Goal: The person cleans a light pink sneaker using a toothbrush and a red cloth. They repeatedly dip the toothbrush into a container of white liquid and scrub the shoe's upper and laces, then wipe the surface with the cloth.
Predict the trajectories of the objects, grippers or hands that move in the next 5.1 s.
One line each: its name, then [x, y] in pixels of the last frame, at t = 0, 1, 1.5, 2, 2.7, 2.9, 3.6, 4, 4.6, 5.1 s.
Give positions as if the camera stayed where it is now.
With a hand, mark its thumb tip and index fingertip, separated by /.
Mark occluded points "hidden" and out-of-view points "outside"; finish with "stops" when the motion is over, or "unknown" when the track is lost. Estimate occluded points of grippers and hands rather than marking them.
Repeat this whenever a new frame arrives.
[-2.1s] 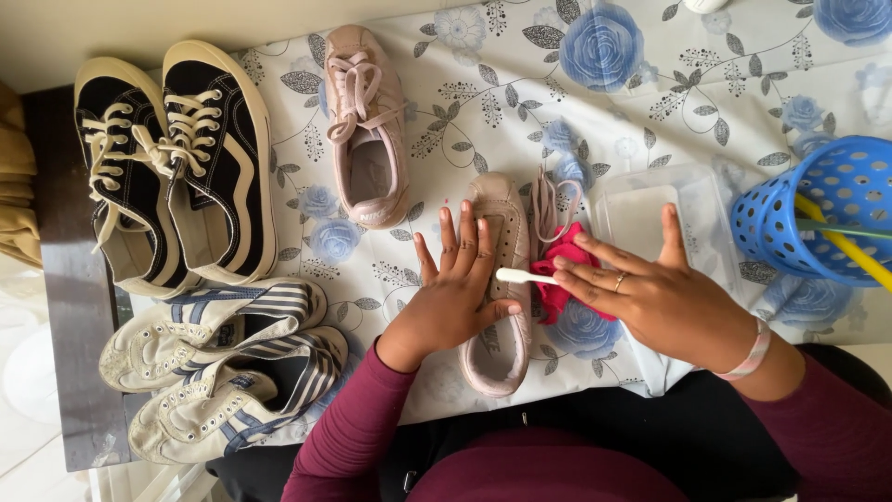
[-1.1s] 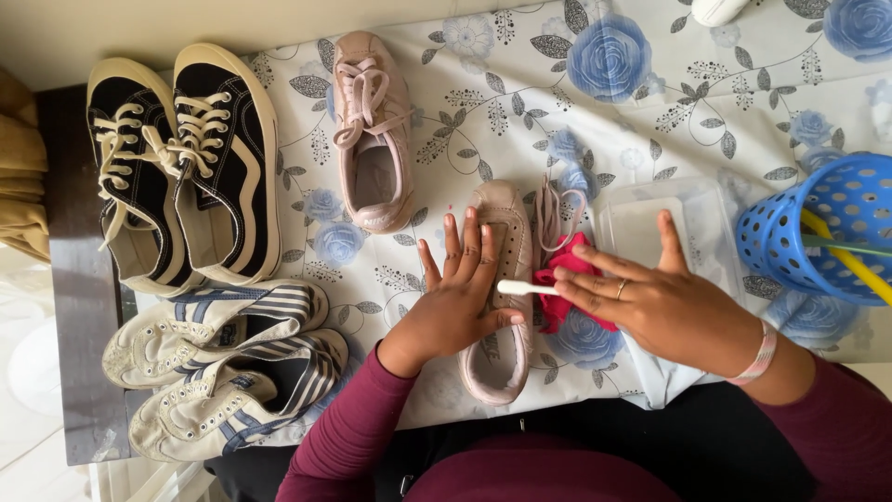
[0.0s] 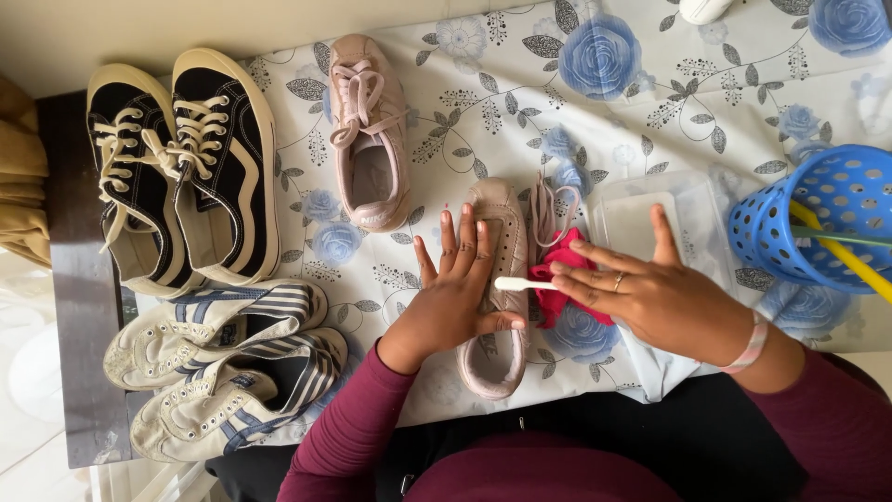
white and yellow toothbrush: [571, 287] [577, 291] [569, 301] [574, 294] [572, 294] [569, 290] [566, 280] [568, 277] [579, 261] [570, 276]
right hand: [629, 290]/[555, 285] [633, 290]/[561, 289] [626, 296]/[553, 296] [628, 294]/[561, 291] [636, 288]/[555, 291] [626, 286]/[549, 286] [634, 276]/[547, 275] [639, 269]/[552, 272] [646, 263]/[563, 256] [631, 274]/[553, 269]

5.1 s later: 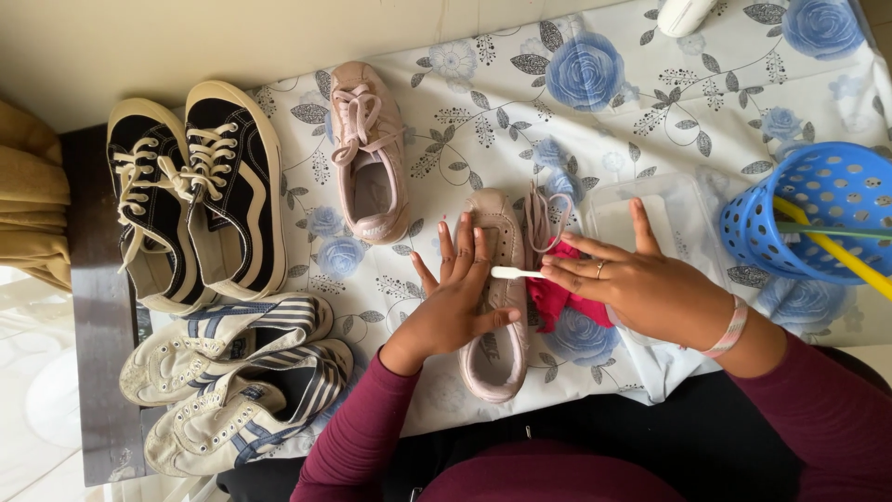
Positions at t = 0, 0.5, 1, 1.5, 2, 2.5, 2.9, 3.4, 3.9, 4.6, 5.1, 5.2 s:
white and yellow toothbrush: [563, 278] [568, 268] [565, 278] [573, 262] [569, 268] [575, 264] [572, 259] [569, 269] [571, 277] [570, 283] [634, 244] [659, 238]
left hand: [519, 312]/[483, 227] [523, 316]/[482, 227] [524, 318]/[484, 228] [526, 320]/[485, 229] [526, 320]/[486, 228] [527, 319]/[483, 228] [527, 320]/[483, 227] [528, 321]/[483, 227] [529, 323]/[490, 226] [527, 318]/[491, 222] [536, 299]/[526, 238] [554, 306]/[543, 240]
right hand: [623, 274]/[546, 271] [634, 266]/[551, 264] [622, 277]/[548, 272] [646, 260]/[555, 259] [646, 267]/[550, 262] [650, 260]/[559, 259] [639, 259]/[555, 252] [634, 269]/[551, 262] [630, 277]/[554, 272] [626, 289]/[554, 279] [689, 275]/[640, 231] [717, 276]/[666, 230]

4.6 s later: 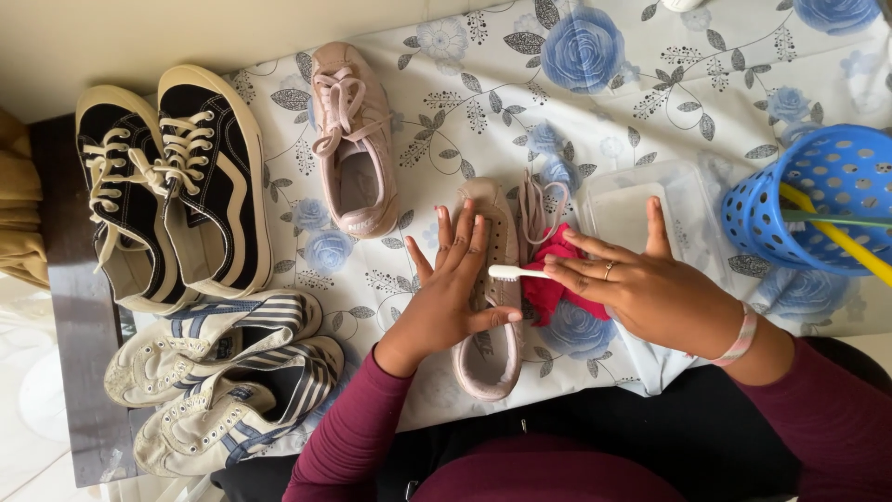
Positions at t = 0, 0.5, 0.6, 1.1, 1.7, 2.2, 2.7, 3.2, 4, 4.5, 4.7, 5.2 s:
white and yellow toothbrush: [564, 278] [631, 237] [658, 229] [648, 256] [655, 253] [674, 261] stops
red cloth: [556, 276] [556, 276] [556, 276] [556, 276] [581, 272] [556, 287] [520, 275] [589, 279] [588, 282] [588, 276] [517, 300] [528, 305]
left hand: [520, 315]/[482, 216] [529, 296]/[517, 233] [547, 303]/[535, 236] [629, 343]/[642, 272] [546, 256]/[549, 258] [526, 262]/[533, 250] [501, 322]/[508, 216] [491, 302]/[514, 224] stops
right hand: [622, 283]/[547, 275] [688, 270]/[637, 226] [716, 269]/[664, 222] [675, 278]/[657, 259] [636, 279]/[637, 237] [534, 275]/[550, 249] [505, 270]/[509, 250] [498, 274]/[495, 268] [491, 286]/[491, 281] [498, 293]/[501, 292] [510, 285]/[510, 286] [511, 279]/[510, 278]

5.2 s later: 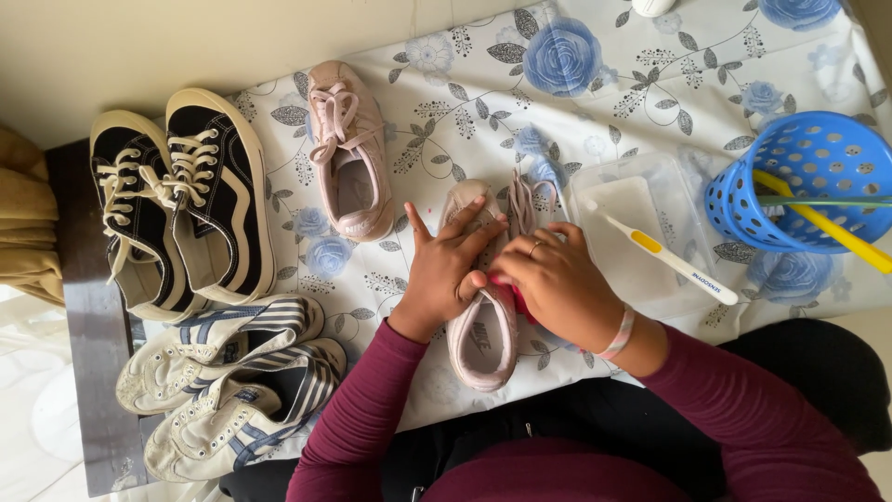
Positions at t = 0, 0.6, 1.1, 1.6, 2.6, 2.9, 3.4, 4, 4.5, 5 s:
white and yellow toothbrush: [662, 252] [662, 252] [662, 252] [662, 252] [656, 243] [629, 244] [636, 240] [647, 234] [615, 263] [623, 264]
light pink sneaker without laces: [479, 284] [481, 285] [480, 285] [483, 285] [540, 281] stops
red cloth: [517, 294] [551, 283] [580, 274] [500, 285] [569, 274] stops
left hand: [488, 295]/[506, 222] [483, 293]/[502, 218] [488, 290]/[502, 219] [491, 290]/[502, 219] [607, 317]/[588, 248] [593, 300]/[603, 279] [603, 305]/[599, 292] [621, 303]/[587, 236] [615, 305]/[573, 218] [610, 305]/[559, 211]
right hand: [504, 275]/[503, 274] [504, 271]/[490, 256] [502, 291]/[491, 289] [508, 292]/[497, 298] [625, 242]/[624, 246] [646, 259]/[647, 250] [671, 251]/[669, 243] [687, 253]/[663, 226] [667, 298]/[633, 254] [668, 303]/[632, 240]

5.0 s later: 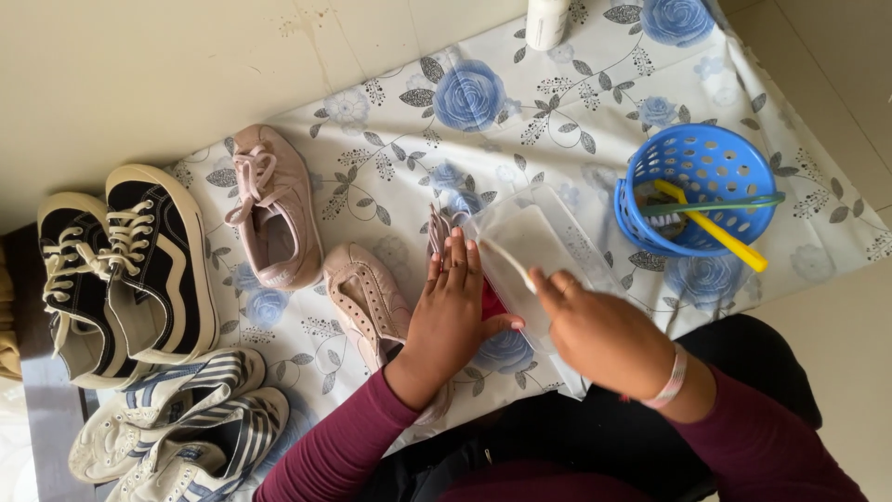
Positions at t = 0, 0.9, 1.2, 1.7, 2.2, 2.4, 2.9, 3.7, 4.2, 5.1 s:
white and yellow toothbrush: [535, 287] [532, 296] [539, 283] [541, 275] [544, 275] [547, 276] [495, 283] [464, 299] stops
light pink sneaker without laces: [385, 330] [385, 330] [385, 330] [368, 338] [367, 342] [387, 348] [349, 369] [335, 351] [327, 330] [337, 330]
left hand: [526, 329]/[469, 243] [529, 332]/[474, 246] [529, 333]/[473, 246] [437, 352]/[459, 323] [442, 356]/[437, 373] [445, 382]/[449, 396] [433, 403]/[447, 363] [430, 410]/[453, 363] [421, 411]/[449, 356] [425, 410]/[449, 352]
right hand: [570, 322]/[529, 265] [570, 339]/[531, 287] [585, 324]/[536, 263] [575, 297]/[540, 255] [574, 290]/[542, 250] [576, 291]/[540, 254] [548, 295]/[489, 267] [520, 293]/[459, 296] [530, 289]/[455, 293] [541, 302]/[458, 301]

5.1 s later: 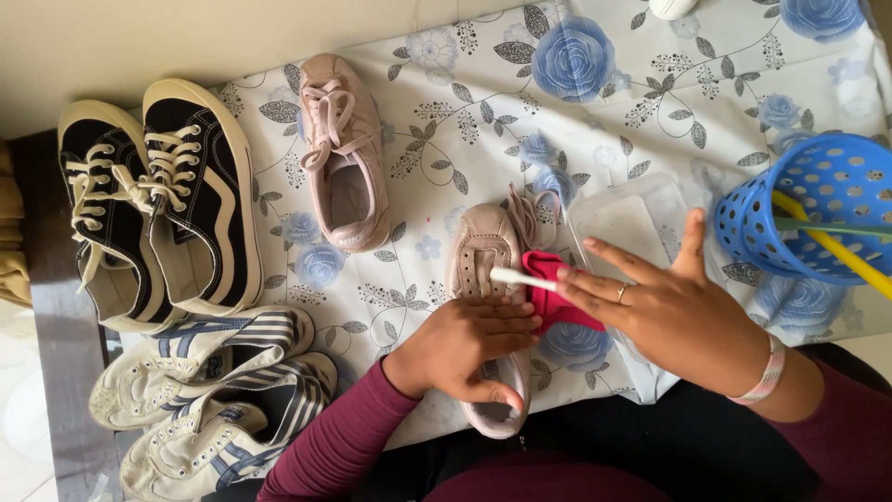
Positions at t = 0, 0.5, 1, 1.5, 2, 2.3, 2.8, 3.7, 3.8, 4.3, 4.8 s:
white and yellow toothbrush: [573, 290] [572, 295] [575, 293] [578, 287] [578, 284] [575, 284] [580, 276] [574, 268] [570, 263] [574, 275] [571, 271]
left hand: [521, 405]/[539, 343] [525, 393]/[527, 336] [527, 389]/[529, 339] [527, 386]/[530, 340] [525, 388]/[528, 342] [523, 387]/[525, 342] stops
right hand: [642, 302]/[560, 290] [638, 302]/[558, 293] [647, 297]/[562, 292] [648, 299]/[562, 286] [656, 290]/[564, 284] [652, 297]/[559, 286] [662, 284]/[567, 278] [648, 282]/[563, 272] [629, 280]/[556, 265] [653, 291]/[562, 277] [642, 289]/[558, 276]

